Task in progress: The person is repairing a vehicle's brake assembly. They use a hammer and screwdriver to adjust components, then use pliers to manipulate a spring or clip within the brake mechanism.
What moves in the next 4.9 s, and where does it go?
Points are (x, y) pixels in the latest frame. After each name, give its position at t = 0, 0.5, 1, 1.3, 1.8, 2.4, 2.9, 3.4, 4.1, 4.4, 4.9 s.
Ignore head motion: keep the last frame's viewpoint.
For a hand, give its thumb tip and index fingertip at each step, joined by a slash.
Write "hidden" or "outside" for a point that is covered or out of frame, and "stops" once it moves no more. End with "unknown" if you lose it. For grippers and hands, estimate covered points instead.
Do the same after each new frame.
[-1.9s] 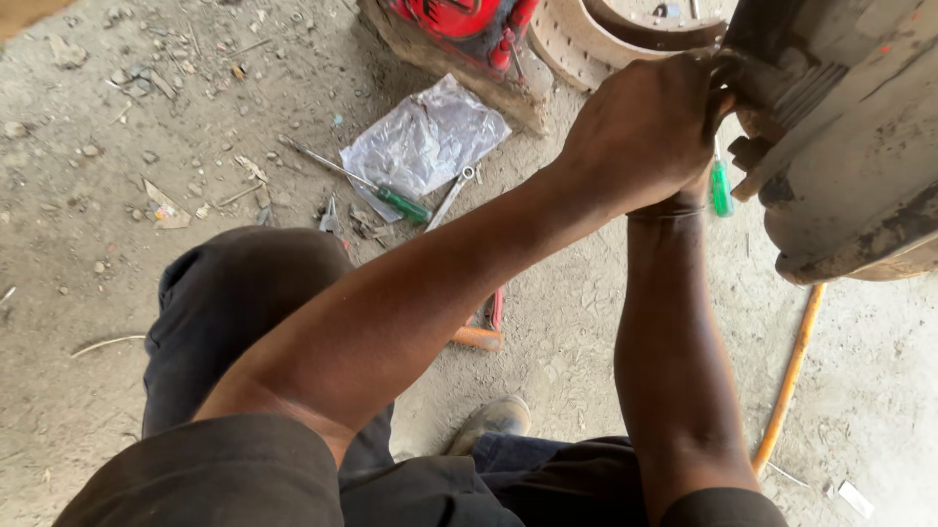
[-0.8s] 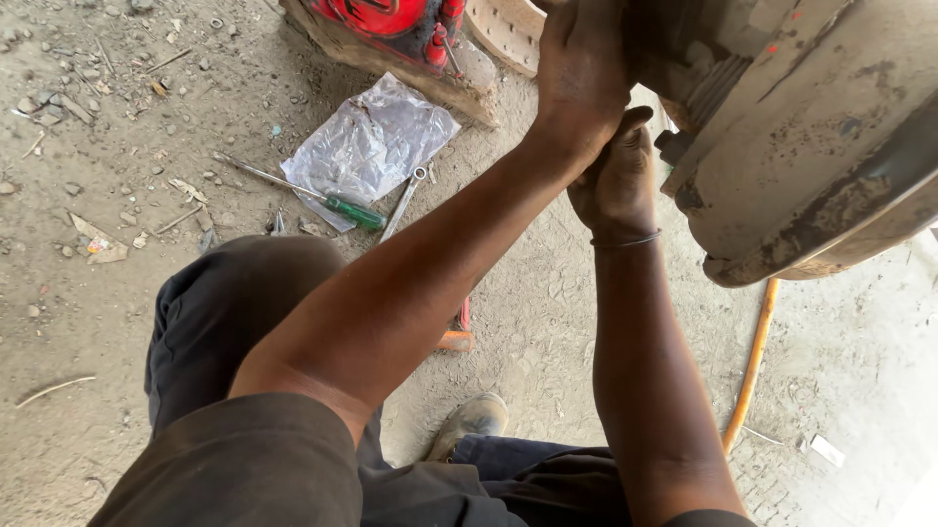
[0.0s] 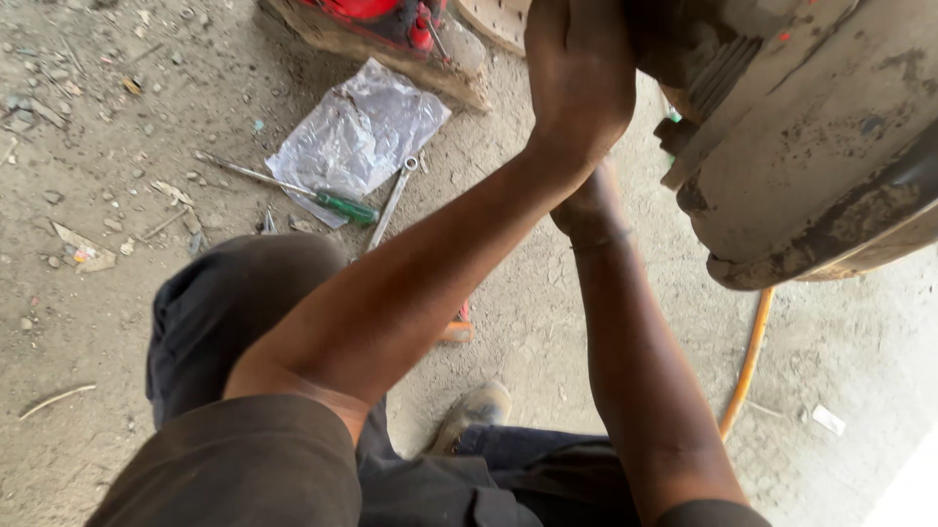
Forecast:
small sledge hammer with wooden handle: (451, 332) (451, 332) (432, 322) (421, 316) (477, 231) (520, 220) (490, 280) (538, 222) (483, 269) (506, 212) (531, 197)
left hand: outside/(613, 12) (622, 1)/(648, 40) (630, 17)/(622, 68) outside/(631, 54) outside outside outside outside/(627, 18) outside/(639, 4) outside/(631, 13) (598, 7)/(620, 25)
right hand: (562, 131)/(551, 114) (494, 217)/(492, 211) (396, 314)/(389, 280) (376, 320)/(362, 299) (485, 248)/(497, 248) (505, 215)/(543, 229) (491, 237)/(519, 242) (510, 215)/(526, 213) (486, 229)/(508, 236) (490, 213)/(508, 208) (496, 233)/(508, 222)

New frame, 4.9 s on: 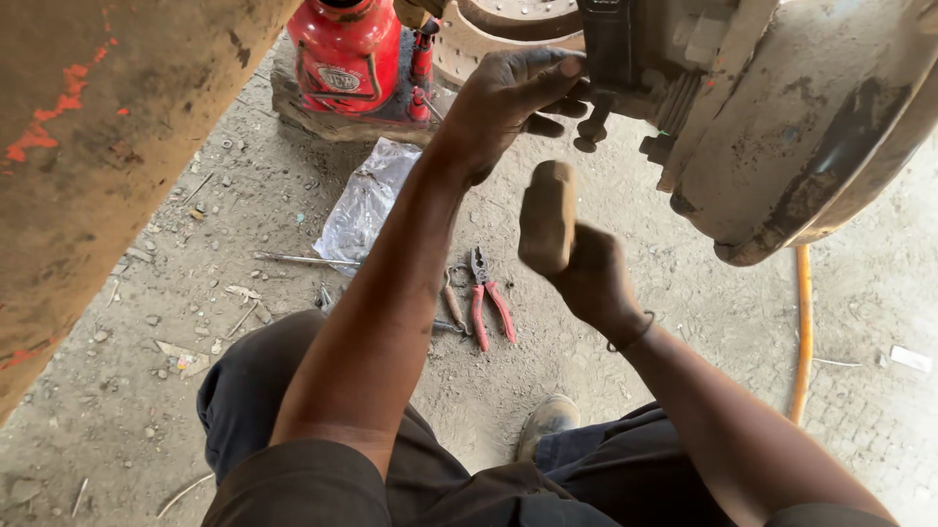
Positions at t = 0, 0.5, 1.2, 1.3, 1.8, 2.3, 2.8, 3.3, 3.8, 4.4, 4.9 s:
small sledge hammer with wooden handle: (558, 228) (584, 271) (554, 254) (539, 264) (544, 274) (550, 284) stops
left hand: (572, 68)/(592, 68) (574, 144)/(592, 56) (599, 150)/(604, 58) (599, 153)/(604, 59) (609, 154)/(627, 56) (609, 158)/(618, 67) (609, 141)/(583, 163) (590, 109)/(586, 157) (620, 108)/(594, 131) (642, 96)/(621, 22) (635, 96)/(631, 35)
right hand: (529, 259)/(537, 247) (549, 253)/(547, 251) (533, 255)/(534, 261) (526, 258)/(526, 262) (548, 279)/(544, 262) (555, 182)/(544, 173) (642, 129)/(627, 102) (641, 113)/(605, 87) (639, 115)/(595, 102) (538, 178)/(533, 189) (505, 278)/(504, 278)

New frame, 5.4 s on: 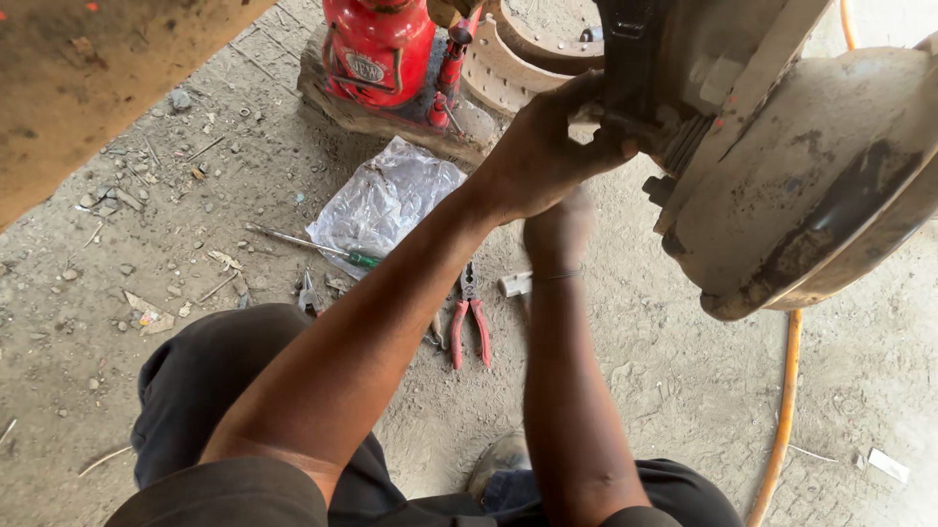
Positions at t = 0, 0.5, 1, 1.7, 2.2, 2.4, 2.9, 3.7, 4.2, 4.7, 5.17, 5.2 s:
left hand: (637, 147)/(649, 87) (627, 157)/(637, 91) (627, 160)/(641, 95) (620, 160)/(621, 73) (622, 162)/(627, 79) (619, 165)/(626, 85) (620, 163)/(622, 72) (620, 167)/(620, 71) (614, 168)/(622, 85) (609, 172)/(618, 97) (596, 173)/(591, 56) (595, 173)/(591, 60)
right hand: (539, 182)/(540, 186) (626, 125)/(611, 105) (618, 134)/(605, 116) (622, 137)/(608, 120) (652, 133)/(634, 101) (654, 133)/(630, 96) (654, 131)/(625, 100) (650, 129)/(630, 98) (654, 127)/(618, 94) (645, 125)/(602, 82) (601, 127)/(576, 82) (600, 128)/(575, 82)

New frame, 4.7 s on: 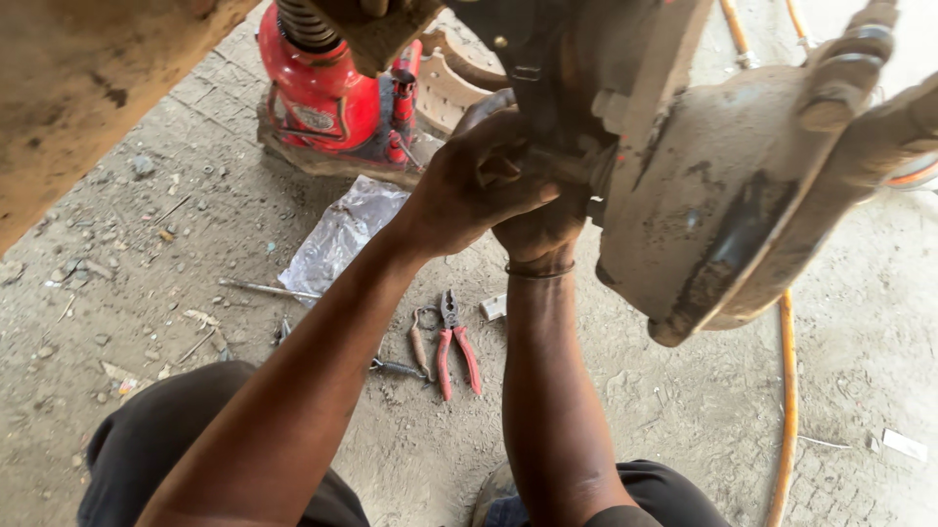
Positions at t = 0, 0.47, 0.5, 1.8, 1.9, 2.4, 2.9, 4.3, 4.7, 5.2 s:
left hand: (552, 197)/(552, 122) (540, 198)/(518, 87) (540, 199)/(520, 90) (552, 190)/(556, 120) (553, 191)/(559, 121) (552, 192)/(546, 108) (560, 188)/(544, 88) (564, 189)/(550, 94) stops
right hand: (589, 143)/(539, 107) (544, 150)/(514, 110) (544, 152)/(513, 109) (540, 174)/(512, 159) (550, 174)/(529, 161) (566, 161)/(551, 150) (585, 154)/(553, 130) (599, 153)/(568, 116) (602, 149)/(572, 113) (597, 154)/(570, 121)

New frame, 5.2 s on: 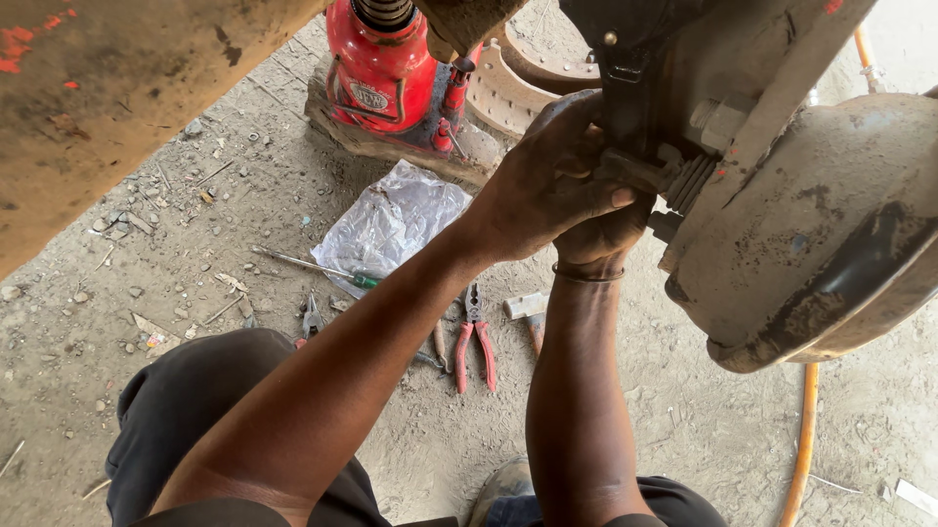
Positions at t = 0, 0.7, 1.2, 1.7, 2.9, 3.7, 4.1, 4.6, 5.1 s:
left hand: (627, 199)/(628, 95) (631, 198)/(620, 98) (631, 194)/(620, 98) (631, 197)/(625, 94) (631, 196)/(613, 85) (629, 198)/(607, 69) stops

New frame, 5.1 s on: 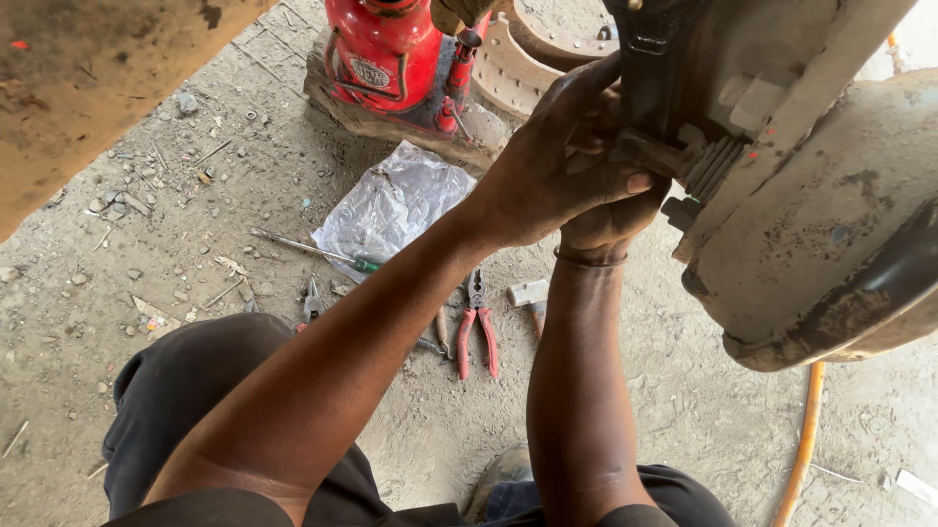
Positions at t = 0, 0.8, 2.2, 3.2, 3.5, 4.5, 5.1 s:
left hand: (641, 183)/(625, 50) (638, 187)/(617, 57) (640, 184)/(626, 63) (639, 181)/(622, 60) (639, 183)/(625, 62) (646, 184)/(671, 90) (652, 172)/(665, 85)
right hand: (680, 143)/(643, 103) (680, 152)/(645, 103) (681, 146)/(647, 104) (688, 143)/(655, 97) (681, 145)/(646, 94) (570, 184)/(547, 175) (467, 311)/(493, 312)

